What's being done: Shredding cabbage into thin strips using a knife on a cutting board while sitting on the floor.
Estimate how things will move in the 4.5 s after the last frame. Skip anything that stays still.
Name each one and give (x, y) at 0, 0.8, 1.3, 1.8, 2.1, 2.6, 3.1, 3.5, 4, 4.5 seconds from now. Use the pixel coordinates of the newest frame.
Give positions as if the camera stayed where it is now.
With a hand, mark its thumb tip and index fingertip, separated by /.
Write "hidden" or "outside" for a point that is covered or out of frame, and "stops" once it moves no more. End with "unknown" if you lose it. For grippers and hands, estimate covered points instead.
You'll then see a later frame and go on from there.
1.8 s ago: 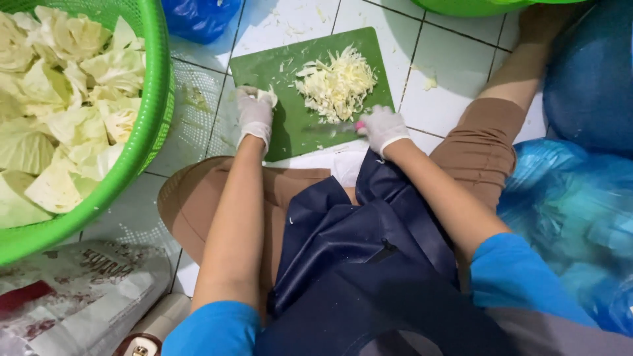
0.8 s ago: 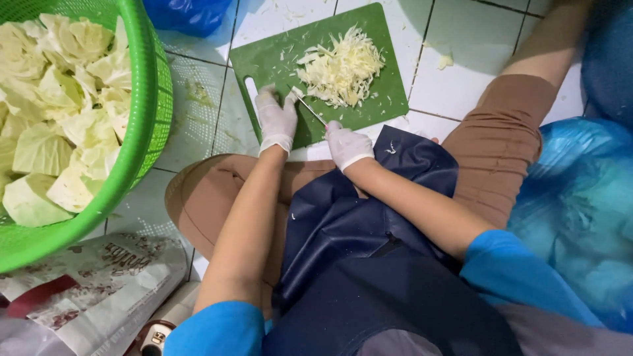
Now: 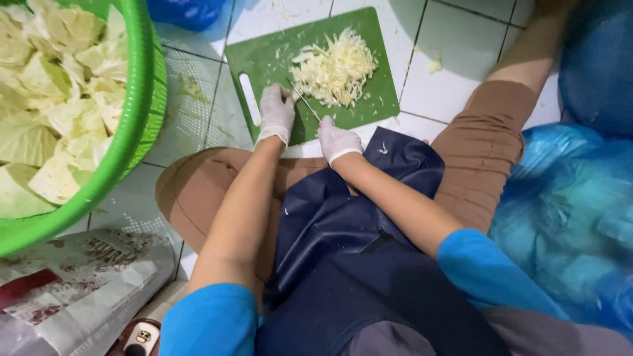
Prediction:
knife with pink handle: (308, 105) (313, 115) (308, 114) (307, 116) (307, 119) (311, 103) (319, 106) (329, 107) (341, 102) (345, 99)
left hand: (292, 100)/(288, 98) (288, 101)/(284, 98) (283, 98)/(278, 95) (278, 102)/(273, 99) (280, 98)/(274, 96) (283, 96)/(282, 93) (275, 97)/(276, 95) (283, 105)/(286, 80) (312, 122)/(341, 95) (308, 118)/(321, 83)
right hand: (323, 128)/(331, 131) (325, 135)/(334, 135) (322, 134)/(330, 136) (319, 138)/(330, 139) (317, 140)/(331, 141) (322, 129)/(334, 125) (329, 125)/(343, 122) (338, 133)/(353, 120) (354, 134)/(370, 119) (352, 134)/(365, 124)

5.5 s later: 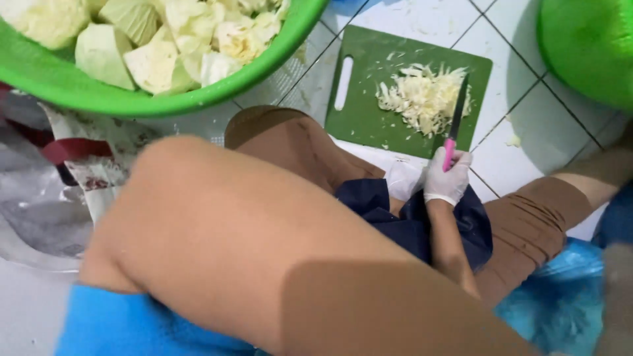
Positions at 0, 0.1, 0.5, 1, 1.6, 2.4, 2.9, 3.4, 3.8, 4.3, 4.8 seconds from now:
knife with pink handle: (456, 124) (455, 123) (463, 132) (455, 120) (453, 124) (460, 129) (446, 131) (391, 153) (402, 138) (400, 134) (395, 125)
large cabbage wedge: hidden hidden hidden hidden hidden hidden hidden (486, 60) (373, 117) (375, 122) (367, 118)
left hand: (363, 113)/(350, 99) (340, 94)/(327, 79) (259, 23)/(244, 1) outside (239, 13)/outside outside unknown
right hand: (439, 152)/(451, 157) (440, 151)/(450, 158) (445, 158)/(456, 162) (441, 148)/(449, 152) (438, 153)/(446, 156) (440, 160)/(448, 161) (433, 163)/(438, 163) (399, 176)/(402, 167) (407, 166)/(408, 166) (399, 164)/(404, 154) (398, 155)/(400, 152)

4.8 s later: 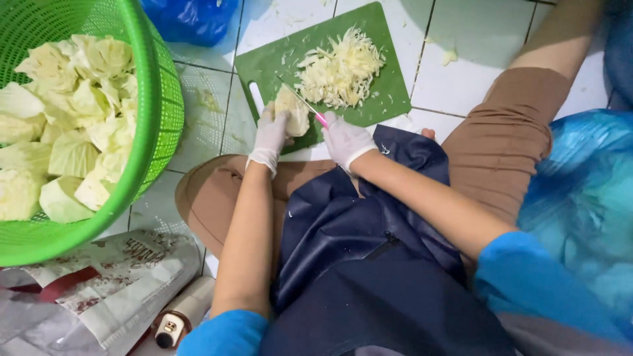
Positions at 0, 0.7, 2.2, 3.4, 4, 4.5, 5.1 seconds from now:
knife with pink handle: (307, 104) (298, 121) (297, 104) (294, 110) (303, 119) (308, 120) (300, 109)
left hand: (289, 112)/(275, 103) (276, 100)/(271, 100) (283, 96)/(280, 97) (281, 97)/(279, 101) (286, 97)/(281, 100) (287, 102)/(285, 110) (304, 112)/(279, 104)
right hand: (325, 128)/(331, 122) (324, 145)/(333, 141) (320, 135)/(323, 128) (312, 132)/(318, 130) (319, 146)/(326, 144) (319, 145)/(332, 147) (313, 132)/(325, 129)

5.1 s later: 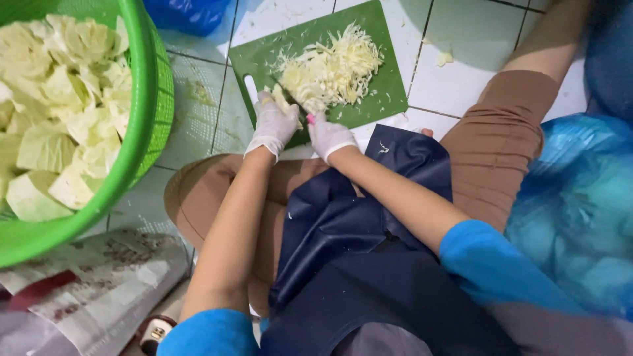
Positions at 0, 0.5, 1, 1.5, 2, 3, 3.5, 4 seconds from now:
knife with pink handle: (295, 103) (311, 99) (307, 105) (305, 102) (304, 99) (302, 95) (315, 118) (320, 115)
large cabbage wedge: (284, 104) (285, 99) (286, 100) (289, 98) (292, 99) (289, 94) (287, 113) (299, 113)
left hand: (298, 106)/(272, 97) (291, 110)/(291, 105) (279, 86)/(263, 86) (284, 88)/(275, 82) (282, 83)/(278, 82) (281, 73)/(275, 71) (271, 98)/(266, 92) (295, 105)/(278, 97)
right hand: (308, 127)/(320, 124) (324, 122)/(337, 121) (319, 133)/(331, 129) (319, 130)/(331, 124) (317, 125)/(330, 122) (318, 124)/(330, 116) (329, 144)/(333, 135) (331, 144)/(340, 138)

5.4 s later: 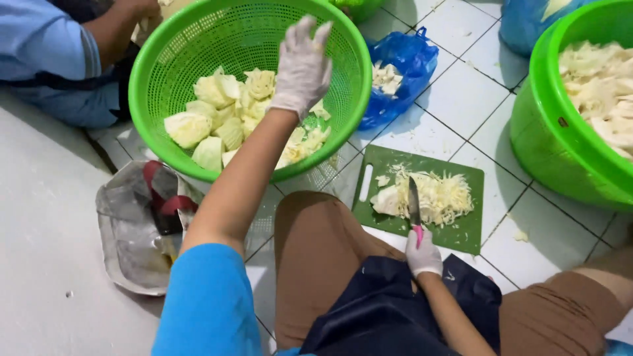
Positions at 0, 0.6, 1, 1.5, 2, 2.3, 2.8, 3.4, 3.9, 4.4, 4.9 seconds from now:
knife with pink handle: (415, 210) (415, 194) (416, 191) (415, 191) (415, 193) (415, 190) (418, 191) (395, 192) (399, 186) (399, 189) (393, 193)
large cabbage wedge: (389, 201) (389, 201) (389, 201) (389, 201) (389, 201) (389, 201) (389, 201) (388, 181) stops
left hand: (322, 62)/(327, 27) (312, 113)/(316, 91) (304, 118)/(306, 111) (303, 117)/(303, 114) (298, 114)/(298, 112) (298, 116)/(297, 116) (291, 75)/(294, 77) (385, 168)/(372, 162) (381, 166)/(381, 164) (385, 172)/(382, 172) (384, 175)/(378, 172)
right hand: (412, 234)/(420, 230) (411, 218)/(419, 220) (412, 214)/(419, 220) (410, 212)/(416, 218) (410, 214)/(416, 220) (411, 213)/(417, 217) (412, 217)/(418, 215) (393, 214)/(401, 222) (398, 213)/(404, 221) (398, 212)/(405, 220) (392, 213)/(400, 222)

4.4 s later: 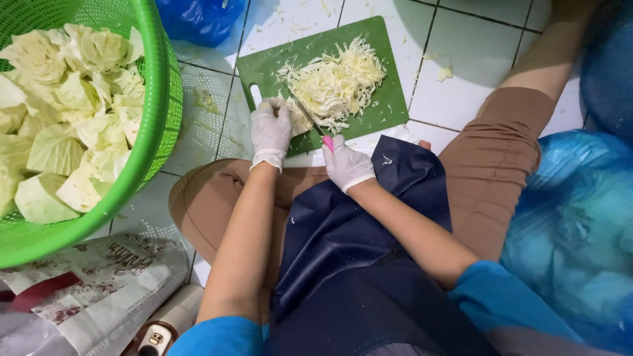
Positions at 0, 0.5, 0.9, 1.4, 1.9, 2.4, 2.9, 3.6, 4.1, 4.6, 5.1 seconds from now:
knife with pink handle: (312, 121) (310, 127) (306, 117) (307, 133) (305, 122) (310, 128) (305, 119) (305, 128) (303, 128) (303, 124) (303, 133)
left hand: (286, 109)/(285, 110) (290, 111)/(282, 109) (292, 117)/(288, 113) (292, 114)/(290, 111) (283, 110)/(278, 108) (292, 117)/(286, 113) (293, 116)/(285, 111) (297, 133)/(290, 118) (293, 130)/(285, 116) (286, 126)/(278, 114) (291, 127)/(286, 114)

